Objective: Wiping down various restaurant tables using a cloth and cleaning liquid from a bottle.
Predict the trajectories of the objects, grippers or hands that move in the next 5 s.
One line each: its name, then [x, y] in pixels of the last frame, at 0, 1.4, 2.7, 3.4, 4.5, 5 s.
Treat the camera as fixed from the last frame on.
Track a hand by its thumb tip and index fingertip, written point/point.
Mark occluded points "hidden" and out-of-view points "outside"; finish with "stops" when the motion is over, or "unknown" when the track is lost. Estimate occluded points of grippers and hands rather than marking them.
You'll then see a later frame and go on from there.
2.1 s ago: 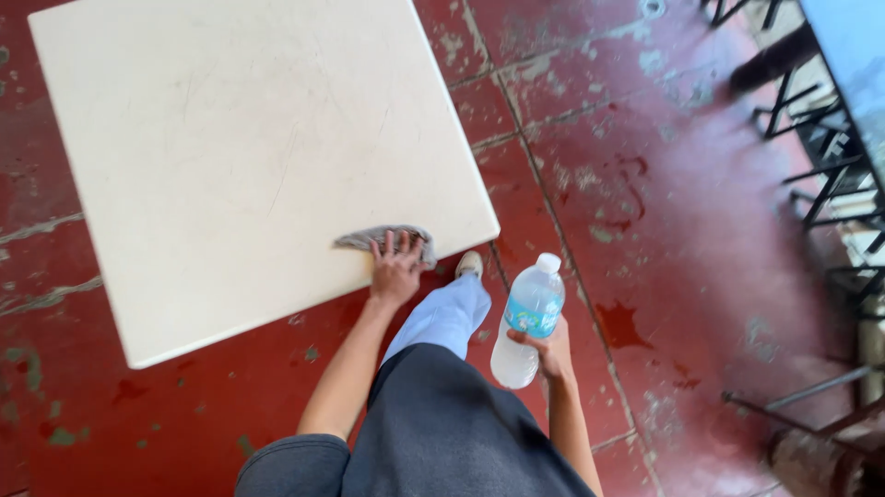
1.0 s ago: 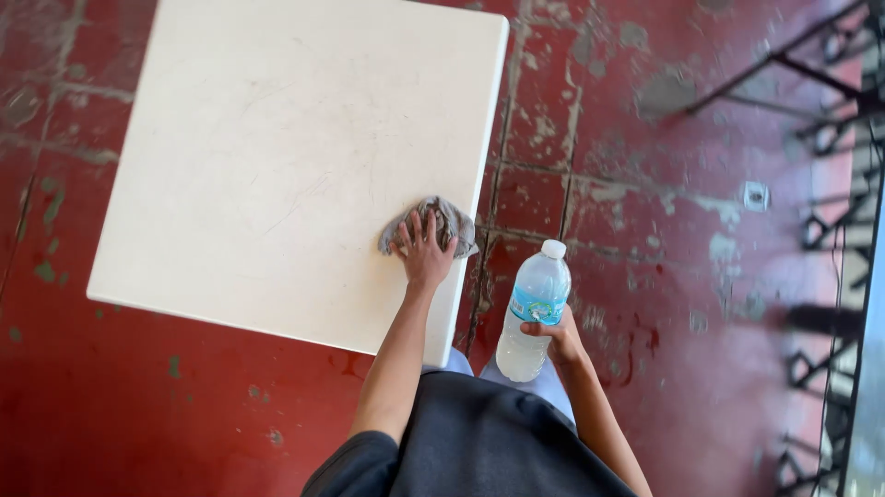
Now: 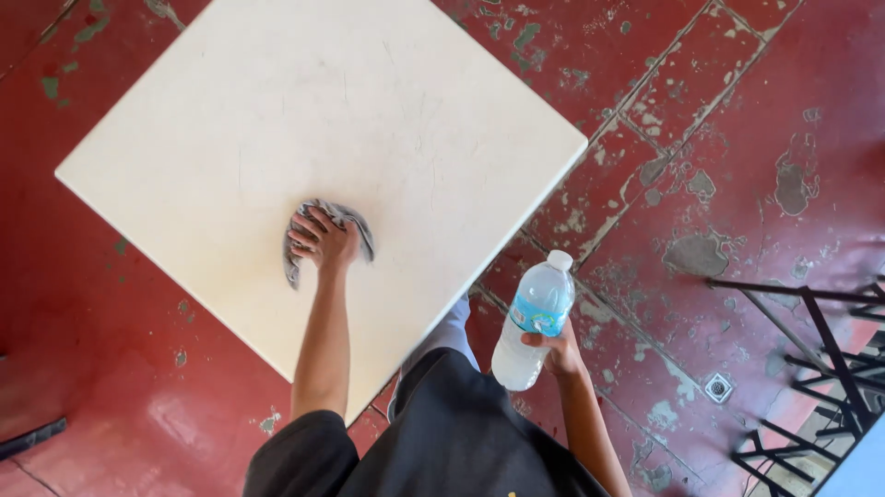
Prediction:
grey-white cleaning cloth: [329, 229] [664, 361] outside outside outside outside
clear plastic bottle with blue label: [534, 320] [713, 436] outside outside outside outside
left hand: [347, 221]/[307, 210] [666, 350]/[680, 351] outside outside outside outside
right hand: [527, 341]/[526, 301] [697, 434]/[713, 418] outside outside outside outside

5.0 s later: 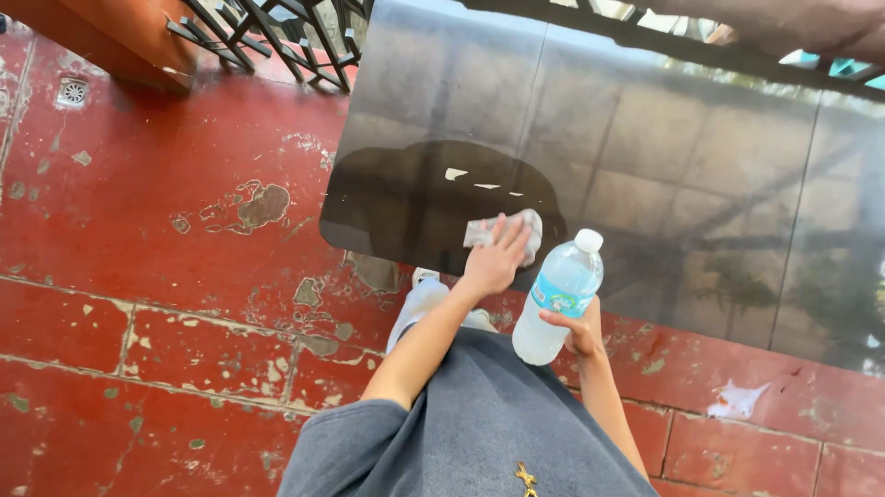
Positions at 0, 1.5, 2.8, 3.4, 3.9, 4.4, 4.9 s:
grey-white cleaning cloth: [506, 235] [424, 88] [378, 59] [461, 20] outside [504, 108] outside
clear plastic bottle with blue label: [559, 298] [478, 197] [453, 121] [453, 141] [474, 162] [500, 190] [505, 228]
left hand: [517, 251]/[521, 224] [439, 104]/[433, 73] [375, 72]/[385, 47] [470, 46]/[482, 17] [424, 17]/outside [500, 134]/[524, 116] [547, 10]/outside
right hand: [543, 316]/[550, 284] [459, 212]/[481, 182] [428, 129]/[448, 116] [427, 148]/[450, 134] [446, 167]/[473, 154] [473, 191]/[501, 181] [478, 226]/[508, 217]

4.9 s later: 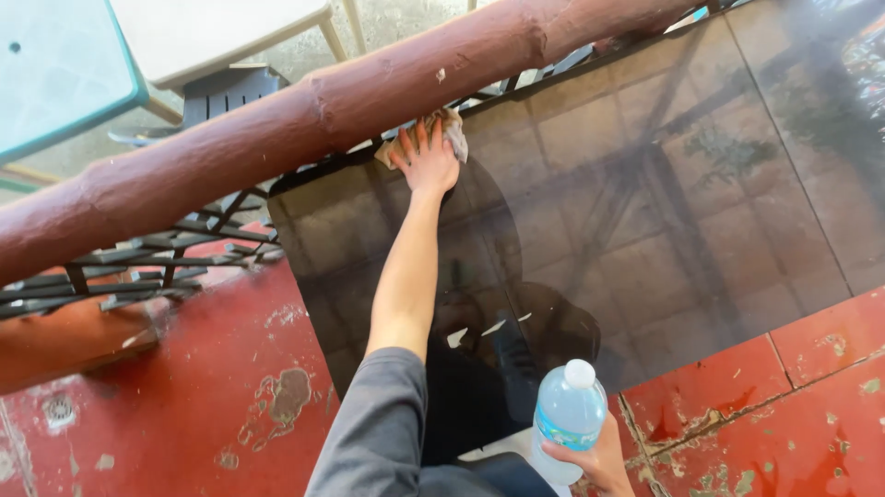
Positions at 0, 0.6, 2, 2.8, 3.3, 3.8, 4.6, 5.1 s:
grey-white cleaning cloth: [425, 138] [385, 329] [595, 375] [538, 423] [626, 376] [686, 354] [635, 287] [488, 207]
clear plastic bottle with blue label: [568, 422] [602, 397] [705, 459] outside [868, 459] [840, 433] [757, 338] [752, 302]
left hand: [448, 143]/[436, 118] [401, 344]/[391, 315] [611, 399]/[621, 370] [557, 442]/[565, 417] [638, 395]/[637, 367] [714, 373]/[712, 345] [653, 314]/[655, 287] [515, 206]/[495, 184]
right hand: [545, 445]/[560, 398] [585, 428]/[589, 381] [688, 484]/[690, 427] outside/[736, 479] [858, 488]/[843, 439] [832, 463]/[817, 415] [744, 367]/[738, 318] [747, 334]/[727, 283]

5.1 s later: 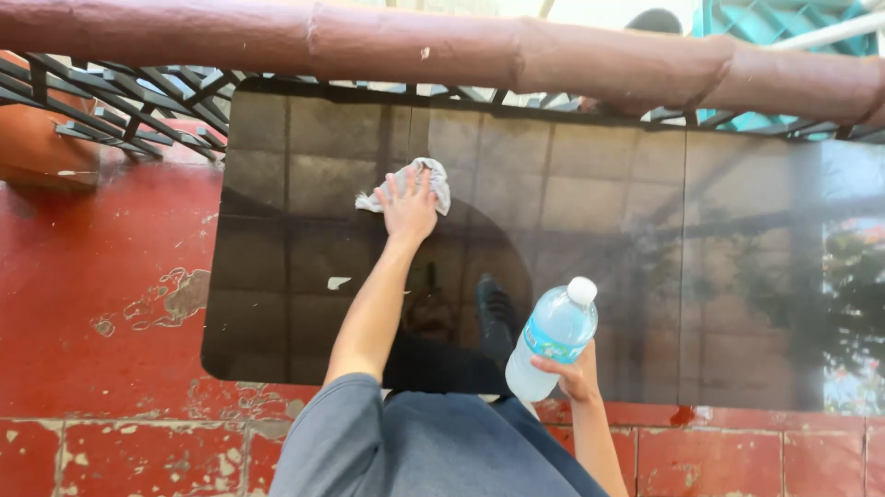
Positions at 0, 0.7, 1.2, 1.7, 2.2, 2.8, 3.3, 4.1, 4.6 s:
grey-white cleaning cloth: [411, 185] [431, 151] [546, 225] [518, 131] [526, 305] [424, 360] [627, 382] [656, 399] [650, 394]
clear plastic bottle with blue label: [553, 340] [622, 275] [647, 270] [659, 287] [626, 301] [592, 420] [720, 446] [817, 465] [820, 458]
left hand: [434, 195]/[425, 169] [447, 157]/[435, 131] [547, 240]/[555, 217] [536, 148]/[532, 117] [533, 326]/[543, 301] [448, 371]/[441, 345] [635, 408]/[647, 383] [654, 423]/[673, 405] [642, 417]/[672, 397]
right hand: [535, 361]/[546, 319] [608, 297]/[613, 261] [635, 291]/[640, 249] [649, 307]/[650, 267] [620, 327]/[612, 293] [585, 447]/[579, 411] [708, 465]/[707, 424] [807, 485]/[802, 441] [811, 478]/[803, 434]

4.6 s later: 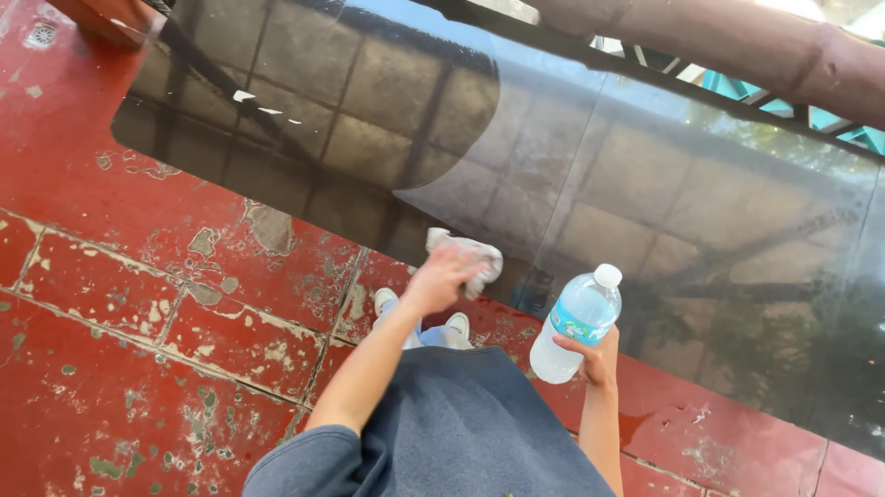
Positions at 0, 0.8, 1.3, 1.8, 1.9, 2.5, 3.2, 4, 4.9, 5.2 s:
grey-white cleaning cloth: [466, 258] [498, 230] [380, 157] [513, 158] [489, 147] [533, 181] [463, 137] [460, 32] outside [534, 32]
clear plastic bottle with blue label: [577, 324] [531, 254] [518, 219] [614, 244] [625, 253] [612, 211] [550, 144] [556, 120] [576, 120] [579, 139]
left hand: [455, 282]/[484, 264] [489, 246]/[515, 232] [389, 183]/[399, 157] [517, 175]/[533, 153] [494, 166]/[505, 143] [539, 199]/[559, 190] [450, 156]/[473, 140] [460, 48]/[472, 23] outside [549, 44]/[548, 25]
right hand: [557, 337]/[573, 303] [505, 265]/[533, 240] [493, 231]/[514, 209] [592, 260]/[608, 232] [603, 267]/[618, 238] [590, 221]/[607, 199] [528, 152]/[544, 138] [533, 128]/[553, 112] [560, 128]/[582, 108] [561, 148]/[584, 128]

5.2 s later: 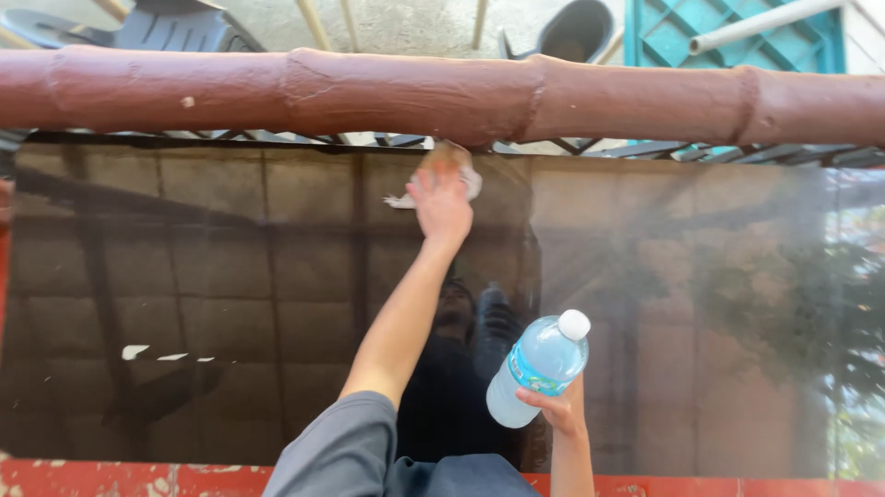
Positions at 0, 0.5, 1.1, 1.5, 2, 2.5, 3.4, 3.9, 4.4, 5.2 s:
grey-white cleaning cloth: [441, 177] [518, 291] [529, 255] [420, 408] [307, 415] [411, 436] [648, 485] [624, 464] [596, 477] [582, 454]
clear plastic bottle with blue label: [538, 369] [581, 420] [645, 471] [613, 464] outside outside outside outside outside outside
left hand: [463, 186]/[453, 163] [527, 318]/[535, 293] [545, 270]/[542, 245] [439, 428]/[426, 401] [325, 422]/[303, 399] [434, 446]/[424, 420] [678, 496]/[668, 470] [645, 472]/[631, 450] [614, 492]/[607, 463] [596, 460]/[581, 440]
right hand: [523, 395]/[538, 344] [562, 443]/[580, 396] outside/[643, 444] outside/[597, 442] outside outside outside outside outside outside

